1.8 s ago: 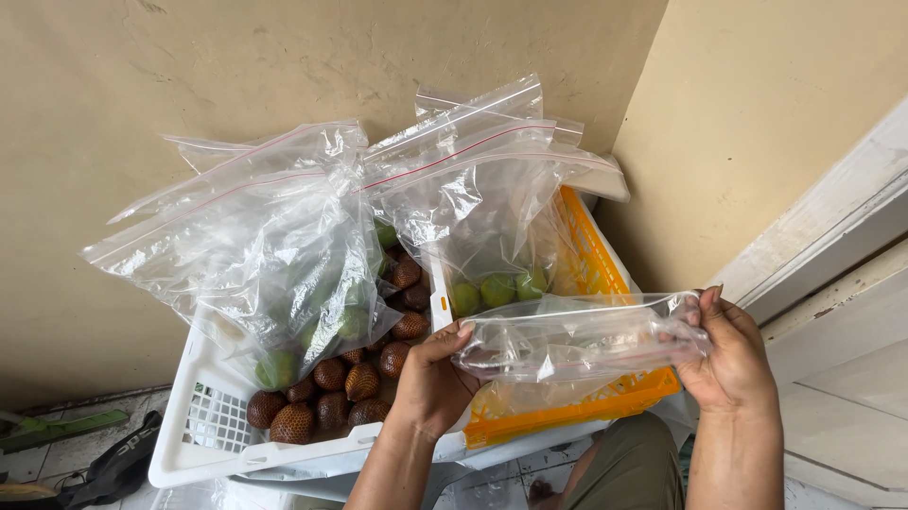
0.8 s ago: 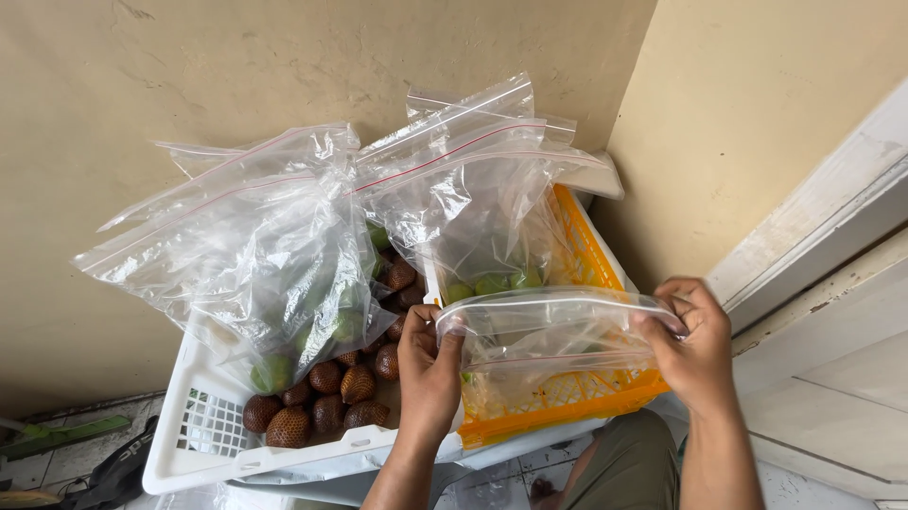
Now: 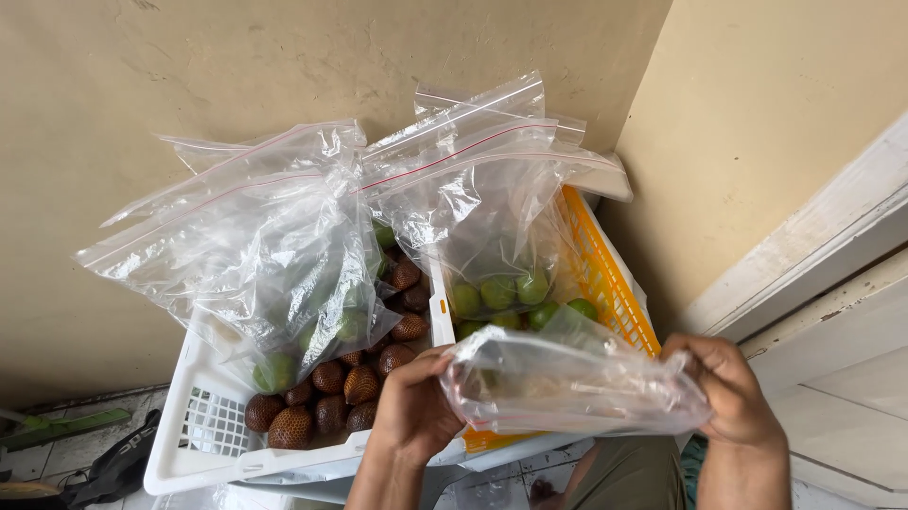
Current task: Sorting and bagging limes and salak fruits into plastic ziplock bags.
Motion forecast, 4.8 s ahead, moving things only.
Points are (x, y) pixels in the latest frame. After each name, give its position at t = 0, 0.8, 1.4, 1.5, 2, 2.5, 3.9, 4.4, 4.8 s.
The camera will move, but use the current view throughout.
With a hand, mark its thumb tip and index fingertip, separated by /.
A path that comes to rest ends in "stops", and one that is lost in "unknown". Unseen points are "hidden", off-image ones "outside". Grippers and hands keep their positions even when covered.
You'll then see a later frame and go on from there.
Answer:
clear ziplock bag: (570, 380) (553, 348) (564, 343) (563, 350) (545, 352) (572, 333) (545, 339) (548, 324) (550, 343)
left hand: (444, 362)/(472, 350) (428, 332)/(441, 321) (450, 344)/(456, 333) (454, 355)/(470, 330) (415, 338)/(422, 324) (471, 348)/(465, 336) (456, 360)/(443, 334) (445, 343)/(425, 319) (437, 367)/(459, 341)
right hand: (676, 370)/(671, 384) (631, 370)/(633, 342) (673, 329)/(679, 308) (662, 328)/(656, 310) (672, 356)/(635, 339) (679, 328)/(693, 307) (623, 366)/(621, 358) (645, 340)/(658, 326) (653, 331)/(641, 305)

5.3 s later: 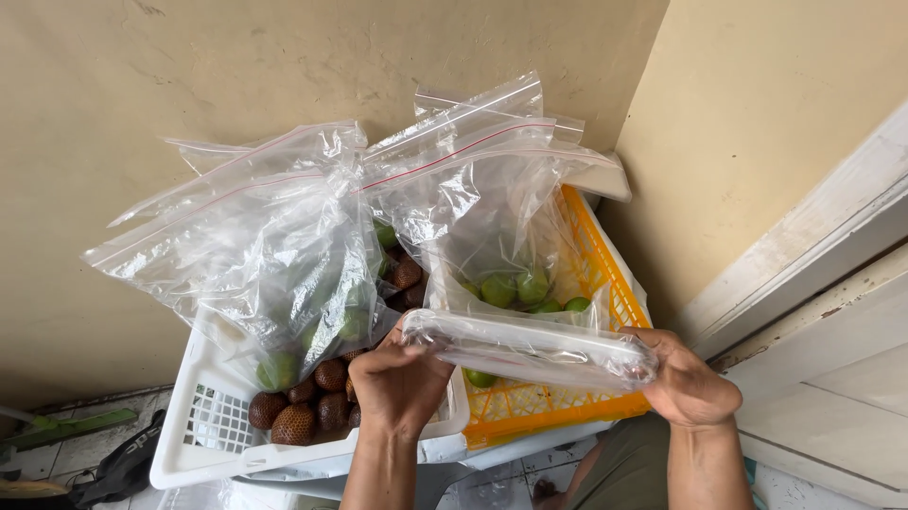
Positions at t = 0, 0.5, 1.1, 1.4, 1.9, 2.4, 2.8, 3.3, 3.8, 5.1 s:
clear ziplock bag: (531, 346) (549, 318) (549, 325) (554, 333) (543, 319) (533, 339) (529, 349) (541, 344) (542, 333) (537, 319)
left hand: (411, 356)/(415, 330) (452, 341)/(435, 320) (446, 347)/(446, 330) (453, 375)/(493, 373) (465, 352)/(468, 304) (484, 362)/(479, 309) (490, 341)/(492, 337) (492, 367)/(486, 365) (492, 355)/(492, 345) (491, 332)/(493, 317)
right hand: (672, 381)/(626, 335) (644, 326)/(664, 315) (652, 326)/(648, 312) (654, 324)/(645, 305) (619, 330)/(635, 296) (552, 328)/(540, 323) (532, 381)/(540, 308) (547, 399)/(550, 312) (538, 375)/(556, 327) (536, 373)/(555, 329)

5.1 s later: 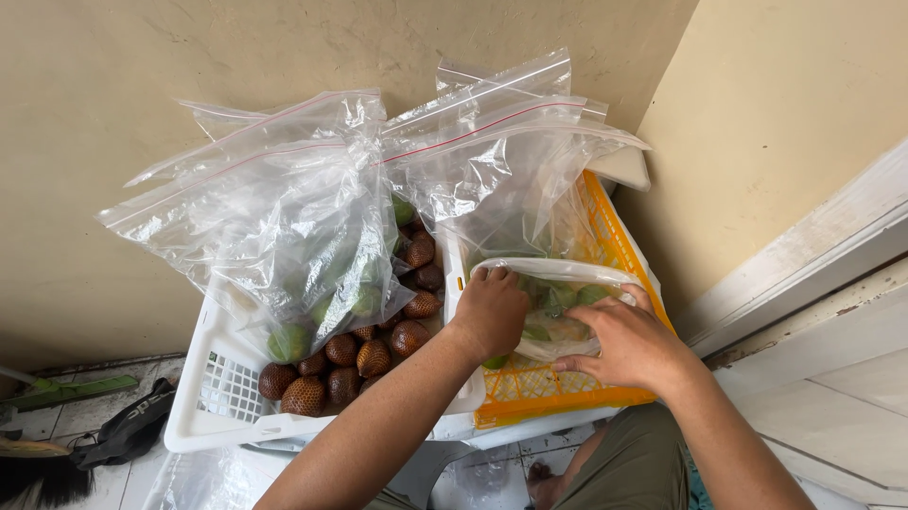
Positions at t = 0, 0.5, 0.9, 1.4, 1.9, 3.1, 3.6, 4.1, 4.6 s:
clear ziplock bag: (553, 309) (543, 306) (553, 317) (544, 302) (547, 296) (553, 296) (564, 306) (576, 318) (576, 363)
green lime: (605, 334) (605, 334) (605, 334) (605, 334) (596, 343) hidden hidden (598, 360) hidden
left hand: (506, 320)/(508, 304) (499, 326)/(502, 299) (521, 317)/(516, 300) (564, 373)/(557, 371) (567, 388)/(571, 354) (548, 331)/(508, 327) (512, 328)/(516, 309) (551, 321)/(546, 318) (546, 355)/(547, 303)
right hand: (552, 363)/(572, 319) (588, 289)/(571, 282) (623, 351)/(618, 357) (582, 331)/(601, 325) (616, 366)/(620, 348) (601, 297)/(603, 280) (618, 342)/(620, 333) (623, 347)/(616, 320) (594, 329)/(597, 332)

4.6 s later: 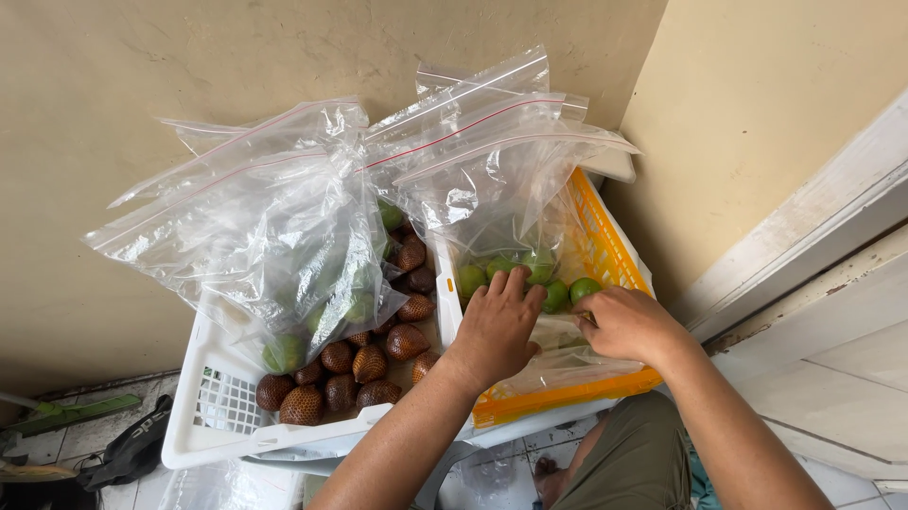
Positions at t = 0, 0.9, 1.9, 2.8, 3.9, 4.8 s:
clear ziplock bag: (565, 354) (554, 361) (555, 356) (558, 359) (561, 351) (561, 331)
green lime: hidden hidden (546, 321) (542, 359) hidden (536, 360)
green lime: (555, 295) (555, 295) (555, 295) (555, 295) (545, 299) (573, 349)
left hand: (534, 349)/(533, 297) (500, 350)/(499, 332) (507, 345)/(497, 295) (499, 362)/(500, 353) (505, 341)/(495, 319) (491, 329)/(501, 277)
right hand: (581, 320)/(584, 322) (527, 323)/(527, 323) (539, 336)/(550, 310) (543, 306)/(571, 344) (549, 318)/(550, 279) (614, 308)/(619, 295)

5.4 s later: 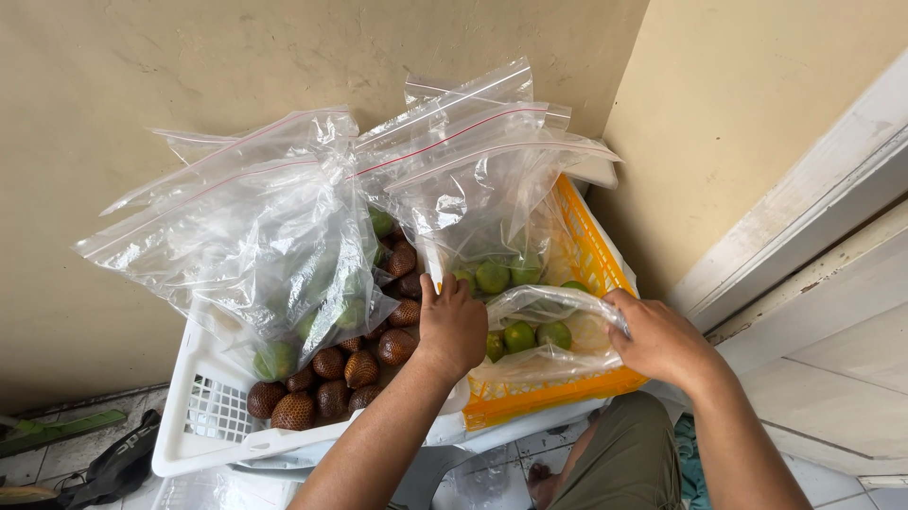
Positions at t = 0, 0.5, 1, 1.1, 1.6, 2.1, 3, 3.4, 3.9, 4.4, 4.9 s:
clear ziplock bag: (546, 334) (547, 304) (549, 297) (546, 305) (540, 305) (534, 308) (519, 304) (516, 307) (527, 311) (530, 314) (529, 319)
green lime: (519, 336) (537, 298) hidden hidden hidden hidden hidden hidden (515, 337) stops
green lime: (555, 336) (569, 295) (573, 296) (572, 294) (574, 297) (568, 299) hidden hidden hidden hidden hidden
left hand: (467, 328)/(461, 333) (487, 304)/(469, 291) (482, 298)/(467, 285) (481, 316)/(467, 303) (487, 316)/(467, 302) (468, 314)/(471, 291) (459, 288)/(455, 283) (454, 299)/(447, 291) (434, 288)/(428, 288) (436, 291)/(429, 288) (446, 312)/(446, 314)
right hand: (615, 332)/(608, 311) (601, 298)/(607, 258) (620, 283)/(618, 247) (607, 295)/(602, 260) (596, 305)/(602, 273) (592, 312)/(591, 274) (591, 295)/(578, 295) (583, 322)/(579, 310) (613, 303)/(621, 303) (620, 293)/(629, 289) (609, 303)/(605, 292)

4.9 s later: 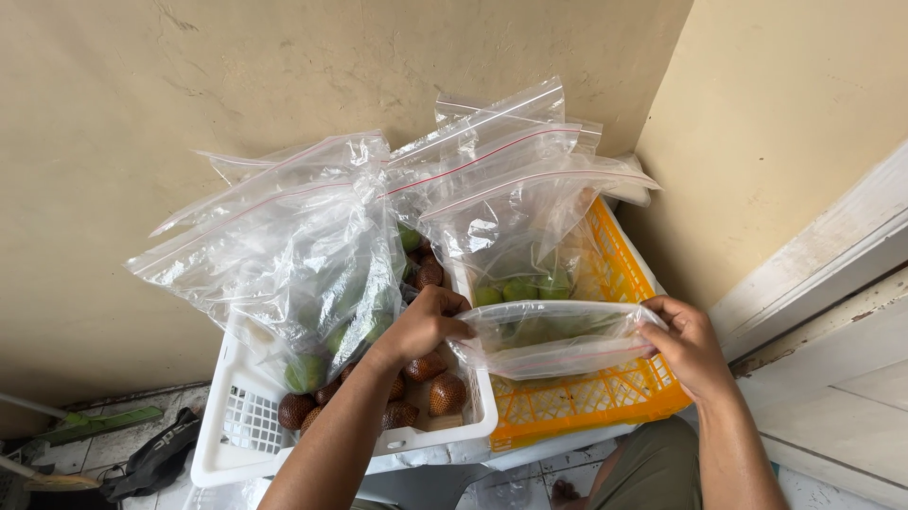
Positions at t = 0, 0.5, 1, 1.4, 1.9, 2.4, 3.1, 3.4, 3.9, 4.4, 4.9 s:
clear ziplock bag: (553, 340) (545, 322) (546, 322) (543, 329) (543, 317) (541, 325) (551, 313) (548, 310) (553, 312) (540, 309) (548, 324)
left hand: (469, 333)/(469, 334) (472, 309)/(455, 305) (452, 300)/(450, 298) (446, 305)/(446, 298) (471, 292)/(473, 280) (441, 297)/(445, 291) (470, 305)/(483, 290) (475, 294)/(467, 290) (479, 311)/(478, 290) (453, 310)/(454, 303) (447, 309)/(456, 296)
right hand: (637, 323)/(632, 312) (622, 326)/(614, 322) (633, 324)/(649, 316) (633, 315)/(625, 294) (640, 295)/(630, 276) (624, 308)/(634, 299) (639, 294)/(636, 282) (637, 291)/(637, 294) (646, 304)/(654, 322) (625, 322)/(606, 312) (649, 298)/(657, 303)

